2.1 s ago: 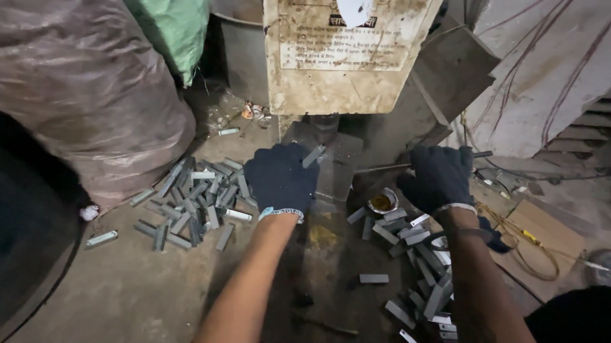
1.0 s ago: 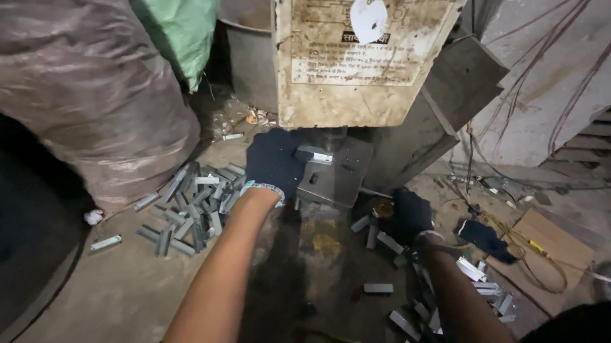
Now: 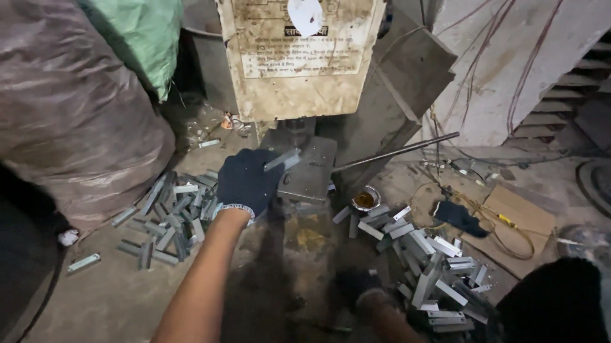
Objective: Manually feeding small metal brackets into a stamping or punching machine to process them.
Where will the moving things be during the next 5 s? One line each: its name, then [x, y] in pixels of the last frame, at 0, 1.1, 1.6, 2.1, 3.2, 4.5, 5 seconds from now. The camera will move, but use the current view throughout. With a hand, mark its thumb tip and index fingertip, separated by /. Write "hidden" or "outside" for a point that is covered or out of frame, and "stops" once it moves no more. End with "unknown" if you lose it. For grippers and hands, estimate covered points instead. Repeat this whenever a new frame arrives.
long metal machine lever: [396, 152] [396, 152] [396, 152] [398, 153] [366, 184] [394, 158] [394, 160]
small metal bracket: hidden [304, 280] [300, 183] [287, 164] [277, 150] [289, 156] [286, 161]
left hand: [278, 166]/[270, 158] [306, 256]/[304, 246] [297, 189]/[302, 177] [289, 176]/[280, 164] [266, 154]/[268, 142] [286, 167]/[286, 158] [283, 171]/[282, 154]
right hand: [335, 286]/[339, 283] [335, 253]/[327, 252] [327, 188]/[328, 185] [366, 165]/[371, 150] [357, 201]/[368, 186] [376, 176]/[383, 168] [375, 176]/[381, 167]

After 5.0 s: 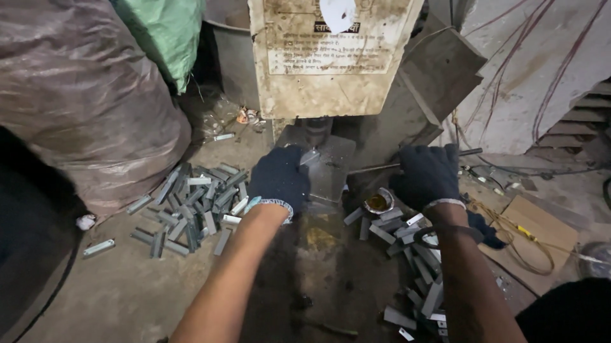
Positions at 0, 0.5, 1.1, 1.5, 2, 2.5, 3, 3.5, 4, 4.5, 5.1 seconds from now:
long metal machine lever: [415, 162] [395, 181] [381, 190] [412, 169] [415, 158] [414, 159] [403, 173] [390, 180] [380, 191] [419, 155] [418, 157]
small metal bracket: [307, 158] [302, 156] [306, 156] [301, 157] [294, 154] [281, 156] [303, 158] [301, 151] [302, 152] stops
left hand: [301, 168]/[301, 150] [298, 159]/[296, 143] [299, 164]/[293, 147] [300, 166]/[290, 147] [297, 162]/[284, 136] [293, 159]/[285, 131] [306, 164]/[300, 142] [303, 158]/[296, 142] [308, 156]/[297, 140] [310, 163]/[288, 150] [306, 163]/[293, 152]
right hand: [394, 178]/[402, 169] [381, 196]/[393, 183] [370, 203]/[382, 189] [392, 185]/[398, 173] [395, 178]/[402, 163] [391, 176]/[400, 160] [382, 192]/[390, 178] [374, 194]/[388, 177] [367, 209]/[380, 190] [392, 179]/[402, 168] [390, 181]/[400, 165]

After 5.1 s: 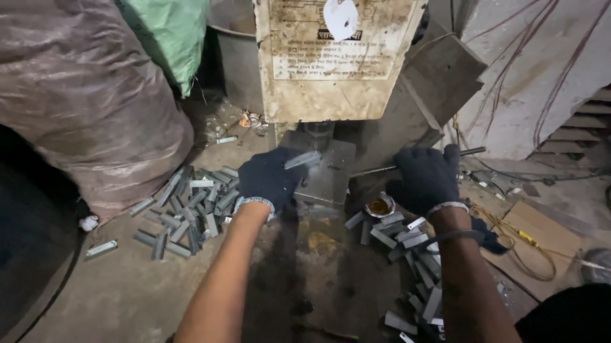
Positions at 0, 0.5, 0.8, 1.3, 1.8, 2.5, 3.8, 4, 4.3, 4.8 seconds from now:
long metal machine lever: [418, 162] [416, 162] [413, 173] [390, 186] [378, 195] [422, 163] stops
small metal bracket: hidden hidden hidden hidden hidden hidden [348, 268] [339, 254] [341, 190] [298, 168]
left hand: [307, 168]/[295, 157] [301, 171]/[294, 161] [300, 173]/[294, 164] [291, 159]/[287, 146] [293, 159]/[287, 143] [296, 160]/[286, 147] [268, 235]/[268, 233] [322, 250]/[336, 232] [334, 198]/[334, 192] [297, 170]/[290, 159]
right hand: [391, 186]/[401, 170] [388, 186]/[396, 169] [385, 198]/[391, 175] [374, 209]/[385, 185] [365, 219]/[378, 199] [379, 193]/[375, 192] [344, 262]/[335, 247] [352, 253]/[340, 233] [353, 206]/[349, 188] [387, 169]/[396, 153]

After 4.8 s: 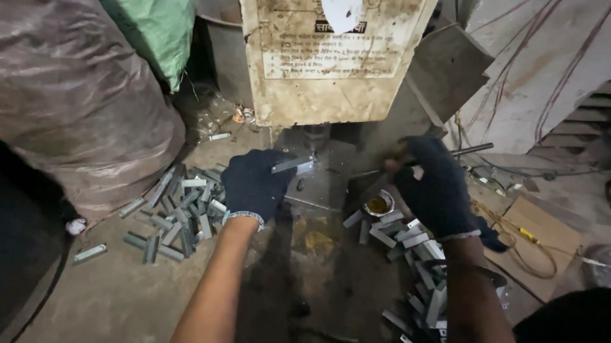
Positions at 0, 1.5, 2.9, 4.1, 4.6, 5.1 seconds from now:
long metal machine lever: [422, 160] [373, 194] [422, 164] [380, 198] [417, 169] [422, 163]
small metal bracket: [293, 166] [296, 152] [307, 167] [301, 165] [294, 156] [294, 160]
left hand: [292, 168]/[285, 157] [288, 154]/[295, 134] [302, 172]/[302, 152] [298, 173]/[288, 157] [295, 168]/[290, 143] [294, 168]/[278, 135]
right hand: [388, 168]/[397, 150] [368, 213]/[376, 192] [399, 181]/[404, 162] [366, 217]/[386, 204] [406, 185]/[419, 173] [401, 181]/[414, 164]

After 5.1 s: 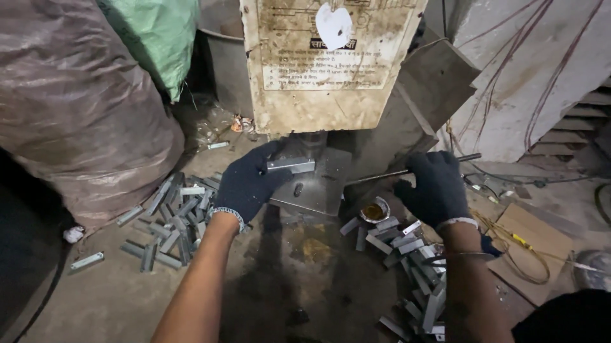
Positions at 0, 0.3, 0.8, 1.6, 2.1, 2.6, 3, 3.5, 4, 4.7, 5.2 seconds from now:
long metal machine lever: [413, 170] [414, 170] [413, 170] [404, 187] [412, 173] [383, 192] [380, 196] [373, 204] [413, 170] stops
left hand: [291, 174]/[276, 143] [277, 168]/[272, 143] [302, 172]/[286, 144] [301, 177]/[292, 154] [294, 179]/[292, 156] [293, 173]/[292, 152] [294, 171]/[294, 154] [295, 167]/[294, 142] [298, 176]/[294, 152] [296, 167]/[289, 164] [294, 175]/[289, 168]
right hand: [394, 187]/[406, 171] [393, 186]/[406, 170] [392, 186]/[405, 170] [381, 201]/[397, 186] [388, 194]/[398, 174] [377, 209]/[393, 187] [371, 216]/[387, 199] [372, 227]/[379, 202] [390, 191]/[395, 169] stops

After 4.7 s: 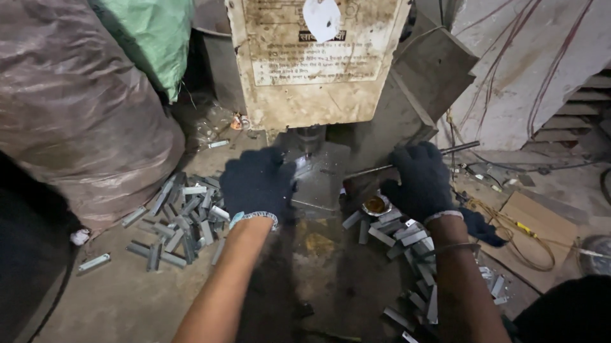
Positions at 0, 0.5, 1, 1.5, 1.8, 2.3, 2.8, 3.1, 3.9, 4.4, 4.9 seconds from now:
long metal machine lever: [412, 161] [414, 162] [416, 161] [386, 184] [380, 190] [377, 198] [415, 160] stops
small metal bracket: [300, 166] [297, 166] [299, 169] [296, 163] [295, 161] [296, 162] [294, 165] [293, 162] [294, 158] [227, 173] hidden
left hand: [294, 163]/[287, 160] [293, 170]/[287, 164] [295, 175]/[291, 163] [285, 161]/[285, 146] [285, 158]/[289, 148] [284, 160]/[290, 144] [281, 168]/[282, 153] [284, 165]/[279, 151] [289, 160]/[285, 144] [236, 193]/[242, 190] [241, 232]/[242, 231]
right hand: [387, 182]/[393, 162] [388, 183]/[393, 163] [386, 182]/[390, 165] [376, 199]/[383, 184] [369, 203]/[379, 185] [366, 213]/[374, 198] [383, 184]/[390, 171] [384, 186]/[392, 169] [379, 175]/[381, 169] [407, 225]/[400, 221] [385, 240]/[379, 237]

